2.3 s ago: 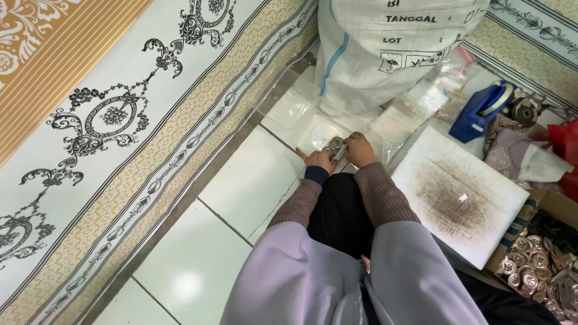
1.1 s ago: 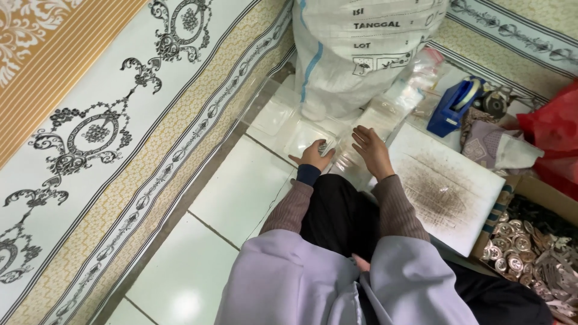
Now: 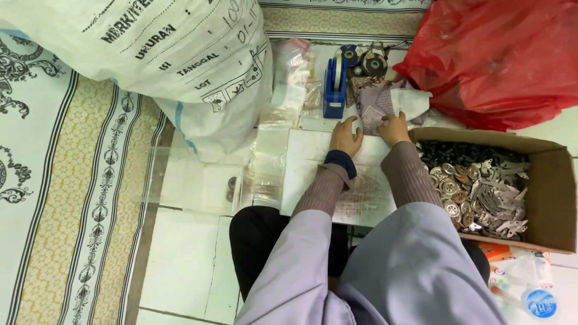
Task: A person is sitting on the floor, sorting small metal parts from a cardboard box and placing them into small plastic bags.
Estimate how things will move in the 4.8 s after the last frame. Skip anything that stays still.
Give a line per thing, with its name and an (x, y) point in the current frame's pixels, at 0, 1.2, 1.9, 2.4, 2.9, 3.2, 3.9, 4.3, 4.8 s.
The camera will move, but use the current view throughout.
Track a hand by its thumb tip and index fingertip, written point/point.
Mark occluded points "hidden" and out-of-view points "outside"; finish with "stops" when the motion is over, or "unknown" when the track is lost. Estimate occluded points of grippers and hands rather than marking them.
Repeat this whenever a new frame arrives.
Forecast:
white and mauve cloth: (390, 106) (373, 144) (364, 154) (361, 160) (366, 164) stops
left hand: (358, 129)/(355, 116) (359, 172)/(355, 173) (351, 194)/(349, 195) (353, 198)/(359, 195) (336, 187)/(348, 185) (341, 180)/(340, 187) (334, 182)/(336, 190) (341, 189)/(342, 194) (345, 183)/(345, 177)
right hand: (379, 127)/(383, 118) (366, 179)/(373, 168) (370, 201)/(370, 201) (369, 198)/(358, 189) (376, 193)/(373, 189) (375, 193)/(371, 188) (381, 192)/(380, 193) (353, 201)/(351, 199) (359, 198)/(352, 195)

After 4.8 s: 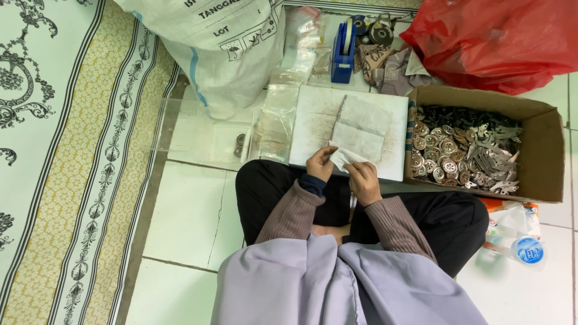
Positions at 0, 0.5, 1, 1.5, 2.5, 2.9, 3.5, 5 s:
white and mauve cloth: (359, 134) (359, 134) (360, 135) (362, 134) (361, 133) (359, 134) (361, 134) (359, 164)
left hand: (337, 155)/(337, 149) (339, 154)/(333, 146) (337, 152)/(332, 148) (348, 159)/(343, 156) (338, 161)/(342, 157) (338, 159)/(338, 157) (333, 160)/(338, 158) (354, 165)/(353, 160)
right hand: (352, 167)/(345, 164) (360, 167)/(359, 172) (352, 173)/(366, 154) (362, 162)/(366, 164) (361, 162)/(359, 162) (362, 163)/(366, 166) (368, 166)/(367, 163) (356, 177)/(369, 160)

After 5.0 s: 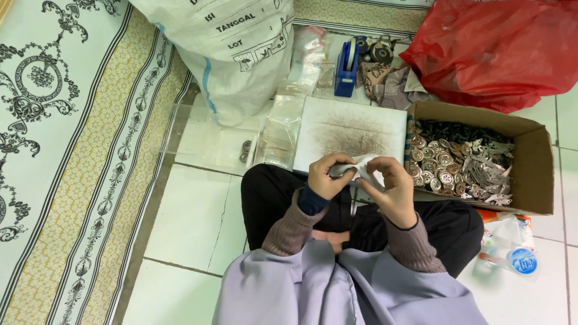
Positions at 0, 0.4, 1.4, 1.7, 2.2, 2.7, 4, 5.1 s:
white and mauve cloth: (359, 168) (361, 172) (359, 166) (349, 169) stops
left hand: (354, 169)/(353, 164) (352, 170)/(351, 173) (351, 172)/(341, 179) (339, 166)/(328, 171) (344, 165)/(332, 169) (346, 167)/(334, 170) (353, 169)/(342, 172) (345, 163)/(337, 165)
right hand: (356, 181)/(368, 164) (367, 176)/(374, 177) (368, 177)/(376, 169) (373, 192)/(397, 176) (361, 174)/(367, 176) (363, 177)/(375, 175) (360, 184)/(372, 168) (371, 173)/(400, 163)

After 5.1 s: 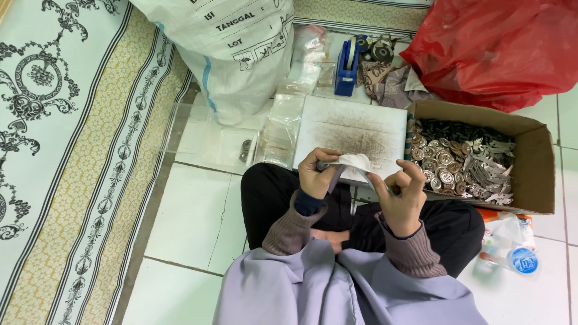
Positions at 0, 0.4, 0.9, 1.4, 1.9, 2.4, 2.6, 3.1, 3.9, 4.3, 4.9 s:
white and mauve cloth: (350, 167) (346, 167) (352, 172) (356, 174) (354, 174) (352, 175) (347, 176) (376, 131) (401, 85) stops
left hand: (346, 162)/(337, 164) (338, 157)/(327, 161) (348, 168)/(346, 161) (353, 162)/(332, 164) (344, 159)/(335, 153) (348, 156)/(334, 155) (347, 159)/(338, 177) (336, 151)/(334, 144) (339, 158)/(338, 153) (412, 178)/(413, 169) (418, 168)/(416, 168)
right hand: (372, 173)/(401, 162) (362, 188)/(379, 166) (371, 166)/(375, 168) (376, 169)/(380, 169) (380, 171)/(383, 171) (375, 173)/(378, 173) (356, 181)/(365, 161) (388, 129)/(390, 115) (419, 140)/(422, 133) (469, 175)/(473, 173) (423, 172)/(433, 165)

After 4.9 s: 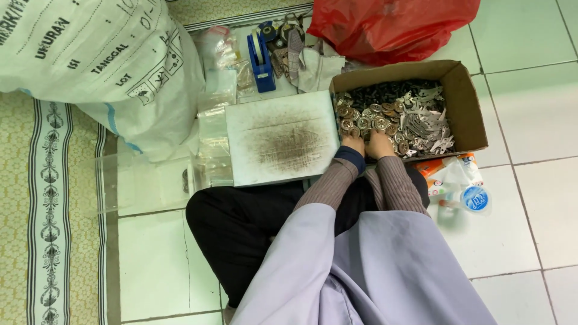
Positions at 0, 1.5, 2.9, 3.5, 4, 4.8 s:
round silver metal disc: hidden hidden hidden (346, 131) (287, 135) (287, 129)
left hand: (358, 143)/(356, 144) (293, 153)/(286, 146) (353, 139)/(354, 139) (337, 130)/(337, 127) (289, 147)/(292, 135) (331, 136)/(329, 122)
right hand: (365, 144)/(372, 134) (298, 169)/(291, 156) (361, 138)/(364, 137) (341, 128)/(340, 122) (293, 155)/(289, 145) (360, 120)/(363, 111)

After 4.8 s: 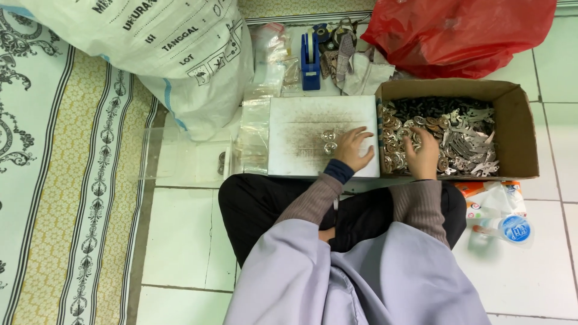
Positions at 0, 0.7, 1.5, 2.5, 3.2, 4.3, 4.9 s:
round silver metal disc: hidden hidden (390, 128) (343, 160) (334, 154) (311, 139) (308, 141)
round brownish metal disc: hidden hidden hidden (370, 145) (347, 154) (341, 148) hidden
left hand: (372, 147)/(374, 133) (393, 153)/(394, 160) (398, 132)/(393, 125) (349, 163)/(344, 152) (336, 154)/(332, 147) (309, 140)/(308, 136) (309, 150)/(312, 144)
right hand: (406, 137)/(410, 128) (400, 153)/(403, 149) (405, 129)/(406, 122) (361, 142)/(365, 132) (335, 161)/(335, 147) (345, 150)/(346, 145) (319, 164)/(315, 161)

